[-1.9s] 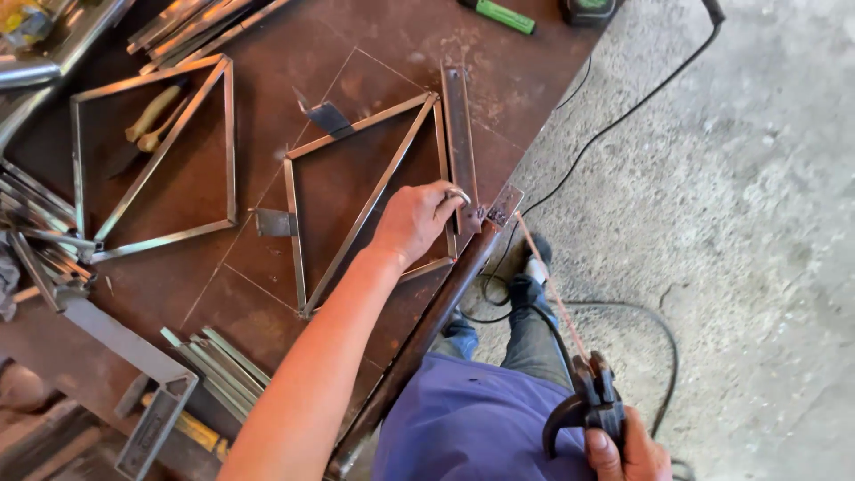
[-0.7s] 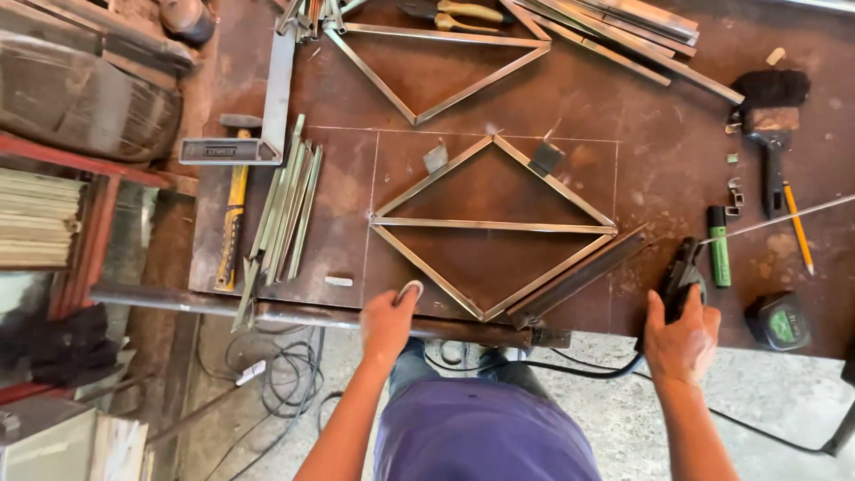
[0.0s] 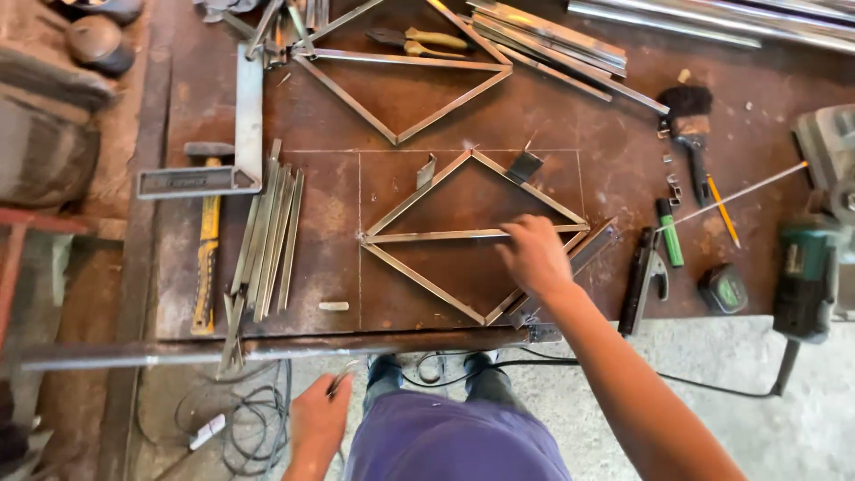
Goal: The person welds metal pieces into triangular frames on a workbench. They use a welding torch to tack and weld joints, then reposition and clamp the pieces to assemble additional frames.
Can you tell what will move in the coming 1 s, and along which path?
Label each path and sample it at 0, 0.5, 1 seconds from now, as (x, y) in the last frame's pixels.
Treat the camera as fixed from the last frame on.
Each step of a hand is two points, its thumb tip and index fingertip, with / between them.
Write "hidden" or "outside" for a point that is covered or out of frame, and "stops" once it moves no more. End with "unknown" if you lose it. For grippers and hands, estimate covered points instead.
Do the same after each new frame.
right hand: (505, 245)/(507, 224) (477, 234)/(480, 226) (479, 230)/(479, 225)

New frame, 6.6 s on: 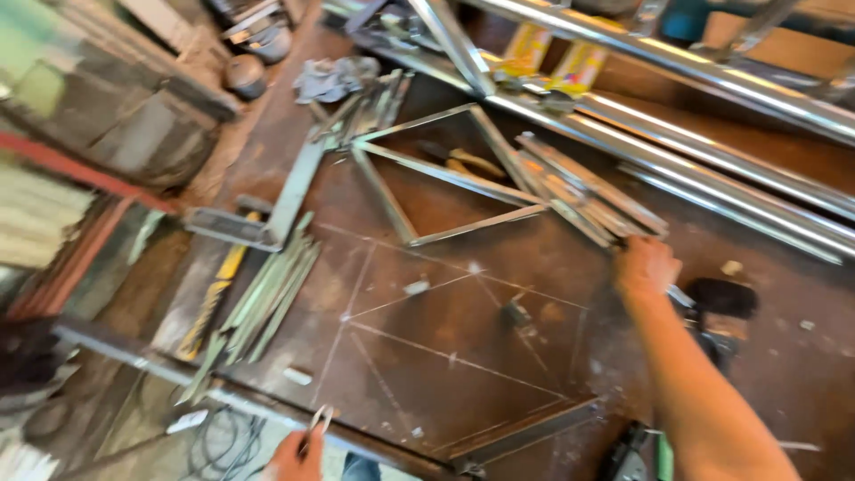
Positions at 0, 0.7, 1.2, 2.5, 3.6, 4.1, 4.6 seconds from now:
metal pick with U-shaped handle: (317, 426) (317, 316) (328, 306) (321, 302) stops
long metal bar: (612, 232) (614, 229) (580, 202) (451, 361) (473, 357) stops
short mitered metal bar: hidden hidden hidden hidden (337, 292) (425, 334) (437, 287)
left hand: (322, 448)/(318, 455) (316, 322)/(305, 326) (346, 327)/(334, 324) (298, 325)/(287, 318) (325, 330)/(315, 326) (398, 358)/(388, 355) (430, 294)/(430, 295)
right hand: (619, 250)/(631, 247) (634, 248)/(634, 247) (632, 261)/(640, 241) (514, 388)/(522, 373) unknown

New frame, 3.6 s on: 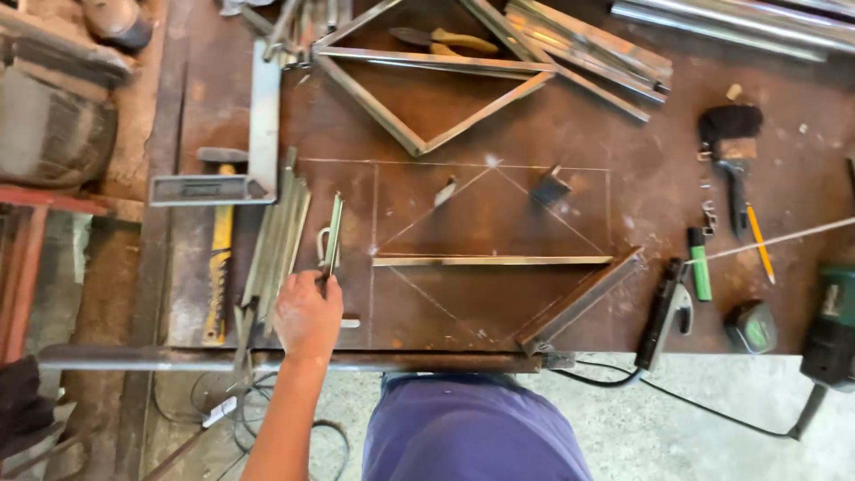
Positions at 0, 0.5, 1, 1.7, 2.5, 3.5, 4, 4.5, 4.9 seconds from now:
long metal bar: (492, 261) (492, 261) (492, 261) (492, 261) (492, 261) (470, 260) (483, 265) stops
short mitered metal bar: (333, 243) (442, 259) (433, 207) (426, 215) (449, 220) stops
short mitered metal bar: hidden hidden hidden hidden hidden hidden (259, 269) (462, 292) (531, 243)
left hand: (334, 285)/(323, 284) (421, 290)/(411, 290) (427, 216)/(427, 217) (404, 238)/(404, 236) (377, 276)/(353, 260) (281, 262)/(263, 254) (274, 273)/(269, 275) (418, 319)/(422, 302) (479, 246)/(472, 239)

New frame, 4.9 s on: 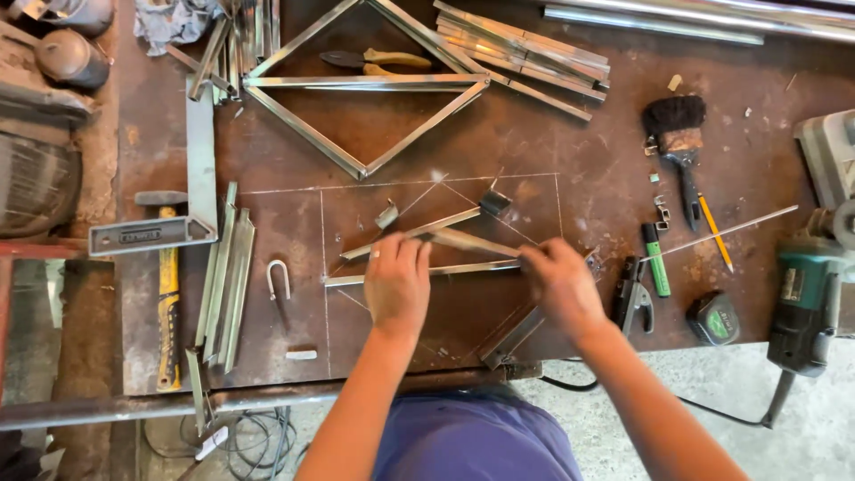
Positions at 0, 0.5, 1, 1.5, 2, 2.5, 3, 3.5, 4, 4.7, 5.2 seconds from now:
short mitered metal bar: (410, 234) (393, 243) (399, 231) (399, 231) (399, 231) (390, 235) (389, 236) (384, 244) (384, 244) (385, 233) (386, 231)
short mitered metal bar: (492, 247) (504, 221) (499, 217) (511, 219) (503, 223) (498, 225) (496, 222) (522, 263) (492, 236) (494, 219) (492, 218)
left hand: (436, 255)/(428, 249) (403, 236)/(404, 235) (393, 254)/(371, 247) (409, 293)/(392, 277) (418, 282)/(401, 272) (374, 260)/(357, 263) (378, 259)/(367, 253) (453, 255)/(463, 239) (449, 238)/(450, 226) (360, 270)/(345, 271) (359, 269)/(345, 270)
right hand: (522, 271)/(518, 256) (528, 244)/(530, 230) (517, 236)/(514, 226) (519, 231)/(517, 218) (510, 237)/(515, 229) (510, 240)/(516, 232) (513, 239)/(518, 230) (496, 283)/(506, 270) (496, 250)/(501, 237) (505, 232)/(511, 228) (501, 232)/(504, 225)

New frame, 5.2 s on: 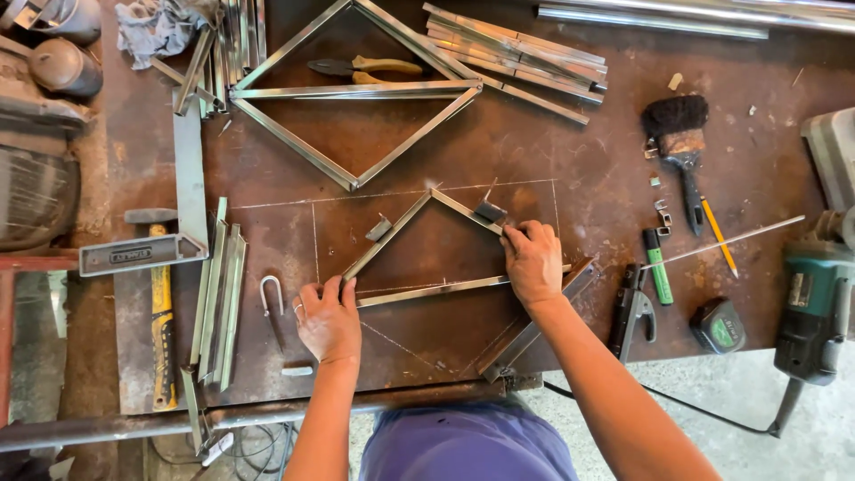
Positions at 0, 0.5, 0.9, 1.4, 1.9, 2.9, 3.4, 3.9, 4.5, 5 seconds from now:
long metal bar: (445, 289) (454, 280) (455, 282) (451, 289) (446, 295) (444, 294) (446, 293) (446, 294) (446, 293) (443, 306)
short mitered metal bar: (490, 226) (503, 229) (503, 229) (503, 229) (503, 239) (501, 235) (503, 235) (502, 236) (499, 234) (490, 240)
left hand: (355, 281)/(340, 283) (360, 302)/(317, 287) (355, 307)/(329, 291) (356, 310)/(326, 291) (435, 298)/(367, 258) (440, 299)/(384, 256) (442, 296)/(384, 256) (441, 298)/(383, 258) (439, 298)/(381, 259) (441, 309)/(381, 270)
right hand: (500, 239)/(503, 231) (484, 277)/(495, 252) (479, 287)/(482, 274) (480, 292)/(486, 274) (474, 301)/(489, 278) (477, 300)/(498, 268) (476, 299)/(499, 277) (475, 298)/(499, 279) (472, 297)/(495, 275) (493, 261)/(504, 241)

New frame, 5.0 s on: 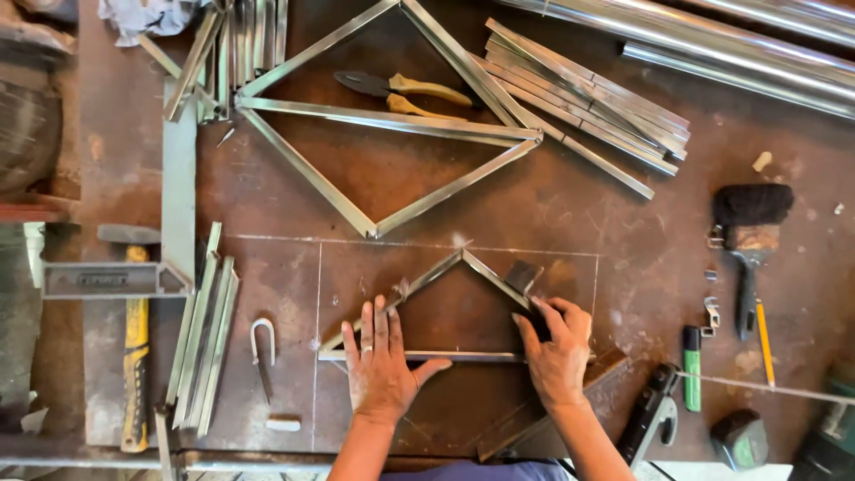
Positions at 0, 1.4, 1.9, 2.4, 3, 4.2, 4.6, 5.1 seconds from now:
short mitered metal bar: (521, 299) (523, 288) (525, 302) (525, 302) (525, 302) (534, 296) stops
left hand: (450, 361)/(387, 307) (448, 359)/(397, 298) (446, 358)/(387, 300) (449, 358)/(386, 302) (443, 363)/(391, 301) (457, 359)/(401, 302) stops
right hand: (518, 319)/(536, 299) (530, 307)/(541, 297) (462, 367)/(466, 343) (457, 364)/(463, 349) (451, 363)/(467, 351) (528, 302)/(542, 301) (529, 302)/(543, 301) (537, 303)/(549, 300)

